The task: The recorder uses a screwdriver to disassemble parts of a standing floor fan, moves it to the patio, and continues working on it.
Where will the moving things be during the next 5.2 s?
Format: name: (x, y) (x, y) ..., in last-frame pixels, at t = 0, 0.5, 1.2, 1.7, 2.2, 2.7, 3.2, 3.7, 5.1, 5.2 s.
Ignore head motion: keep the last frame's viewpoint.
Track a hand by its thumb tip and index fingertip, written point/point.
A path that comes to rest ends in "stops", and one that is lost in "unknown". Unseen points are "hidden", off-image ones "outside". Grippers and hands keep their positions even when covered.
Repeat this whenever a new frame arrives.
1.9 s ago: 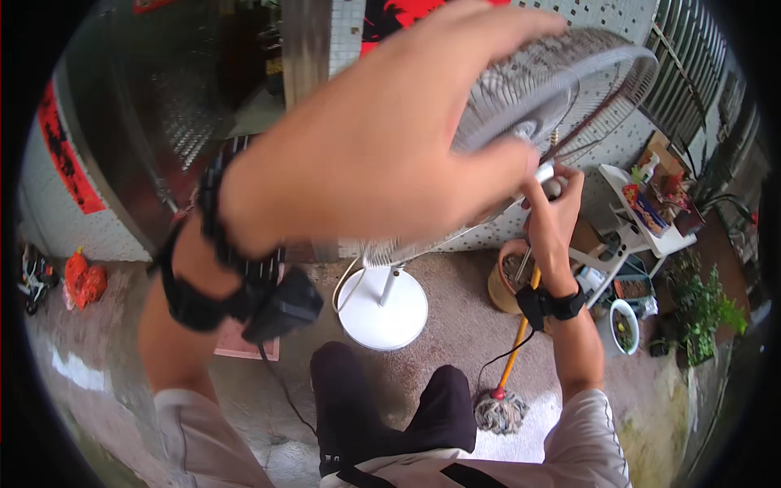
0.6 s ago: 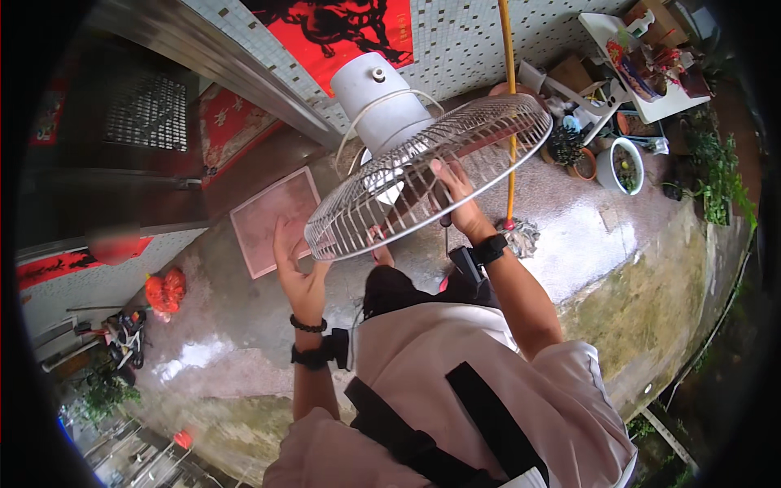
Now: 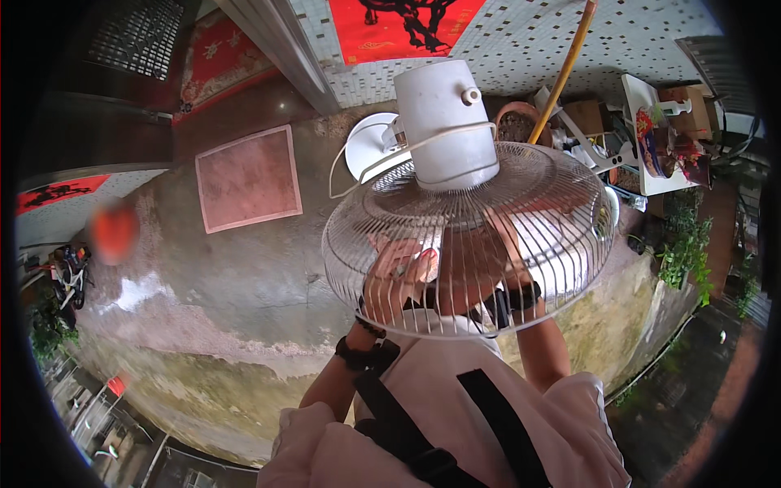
brown fan blades with metal hub: (461, 232) (457, 229) (453, 215) (454, 212) (446, 190) (453, 200) (458, 206) (438, 203) (442, 171) (435, 166)
gray and black screwdriver: (476, 246) (492, 244) (496, 207) (501, 199) (493, 186) (497, 227) (476, 244) hidden (469, 203) (460, 196)
left hand: (415, 280)/(404, 264) (426, 254)/(419, 238) (407, 231)/(412, 212) (407, 208)/(411, 193) (395, 202)/(393, 182) (423, 221)/(410, 196) (438, 271)/(436, 250) (501, 288)/(525, 184) (520, 230)/(505, 145) (519, 229)/(506, 145)
right hand: (483, 232)/(479, 212) (485, 229)/(492, 204) (476, 217)/(480, 190) (472, 209)/(481, 190) (469, 190)/(467, 174) (490, 205)/(483, 186) (460, 233)/(451, 203) (435, 221)/(430, 204) (451, 193)/(448, 187) (445, 187)/(443, 183)

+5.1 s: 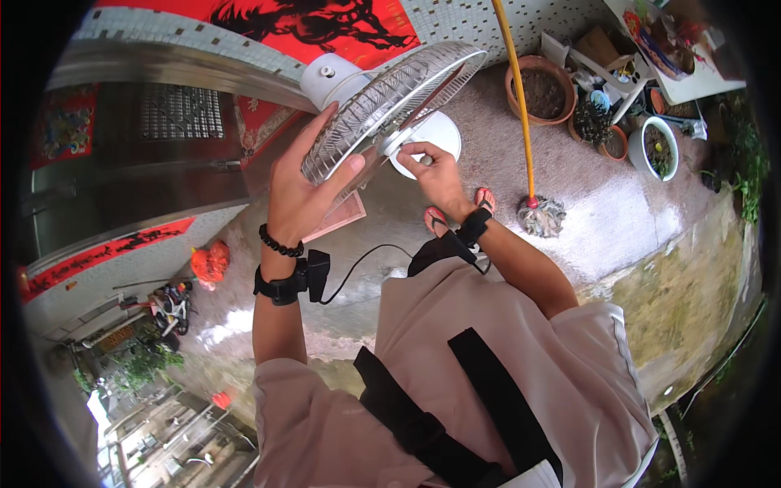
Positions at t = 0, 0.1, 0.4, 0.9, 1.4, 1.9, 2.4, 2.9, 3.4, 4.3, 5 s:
brown fan blades with metal hub: (390, 142) (389, 140) (394, 133) (394, 127) (390, 129) (386, 126) (389, 126) (388, 126) (395, 148) stops
gray and black screwdriver: (426, 160) (421, 157) (414, 147) (402, 140) (394, 139) (390, 134) (392, 136) (395, 137) (435, 158) (597, 244) (609, 222)
left hand: (363, 158)/(337, 108) (363, 158)/(339, 108) (355, 145)/(339, 105) (337, 125)/(330, 97) (324, 123)/(321, 98) (308, 114)/(313, 92) (309, 113)/(313, 91) (315, 113)/(316, 92) (345, 136)/(335, 91) (311, 201)/(282, 170) (378, 254)/(375, 240)
right hand: (401, 156)/(404, 153) (400, 153)/(404, 151) (398, 141)/(405, 135) (379, 141)/(402, 119) (373, 140)/(404, 103) (370, 142)/(395, 102) (369, 139)/(398, 102) (371, 140)/(400, 104) (420, 161)/(428, 135) (603, 264)/(606, 252) (620, 220)/(612, 210)

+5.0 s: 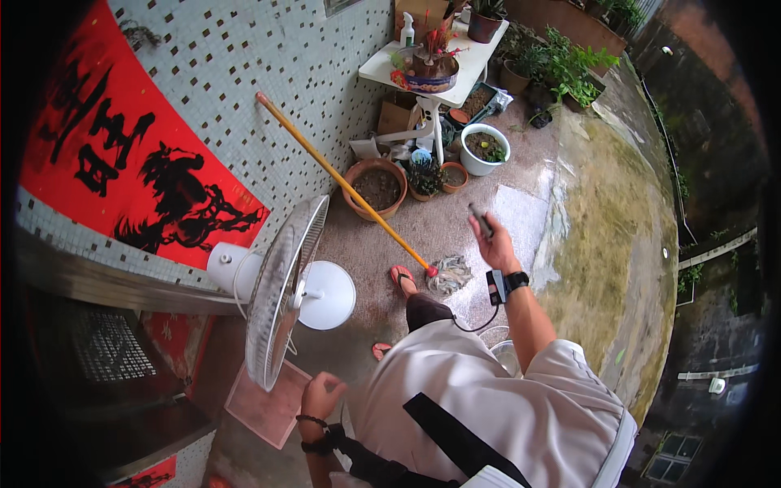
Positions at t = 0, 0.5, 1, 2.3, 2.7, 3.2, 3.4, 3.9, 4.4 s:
gray and black screwdriver: (482, 223) (467, 117) hidden hidden hidden hidden hidden hidden hidden
left hand: (345, 386)/(335, 379) (348, 408)/(346, 403) (365, 388)/(367, 393) (376, 453)/(378, 452) (337, 455)/(351, 453) (282, 474)/(283, 474) (236, 455)/(240, 455) (182, 417)/(186, 417) (149, 398)/(149, 401)
right hand: (487, 214)/(477, 215) (464, 115)/(463, 118) (463, 100)/(467, 101) (398, 295)/(407, 294) (380, 335)/(391, 333) (338, 373)/(345, 368) (319, 383)/(326, 378) (277, 369)/(286, 371) (198, 318)/(200, 317)

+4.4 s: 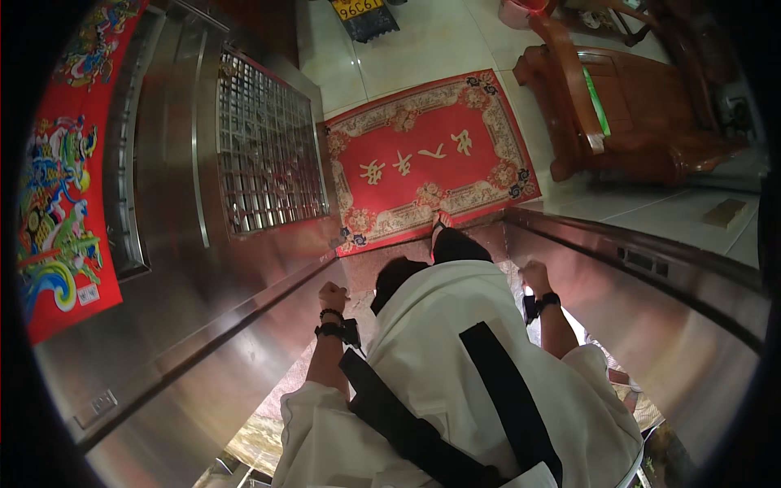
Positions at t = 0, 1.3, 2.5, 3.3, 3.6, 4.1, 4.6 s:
left hand: (345, 288)/(341, 291) (362, 94)/(360, 99) (413, 2)/(408, 9) outside outside outside outside
right hand: (519, 274)/(520, 273) (519, 179)/(522, 180) (525, 85)/(524, 94) (549, 48)/(545, 52) (567, 33)/(564, 38) (595, 32)/(595, 38) (586, 47)/(588, 49)

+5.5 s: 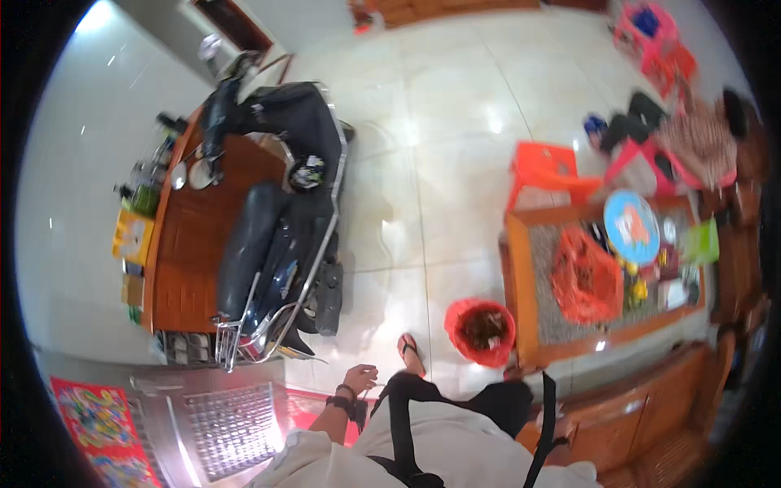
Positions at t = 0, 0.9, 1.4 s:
beige cloth rag: hidden (324, 276) (334, 127)
left hand: (372, 372)/(371, 370) (315, 267)/(323, 250) (332, 125)/(337, 125)
right hand: (546, 410)/(552, 414) (345, 261)/(336, 250) (381, 116)/(380, 105)

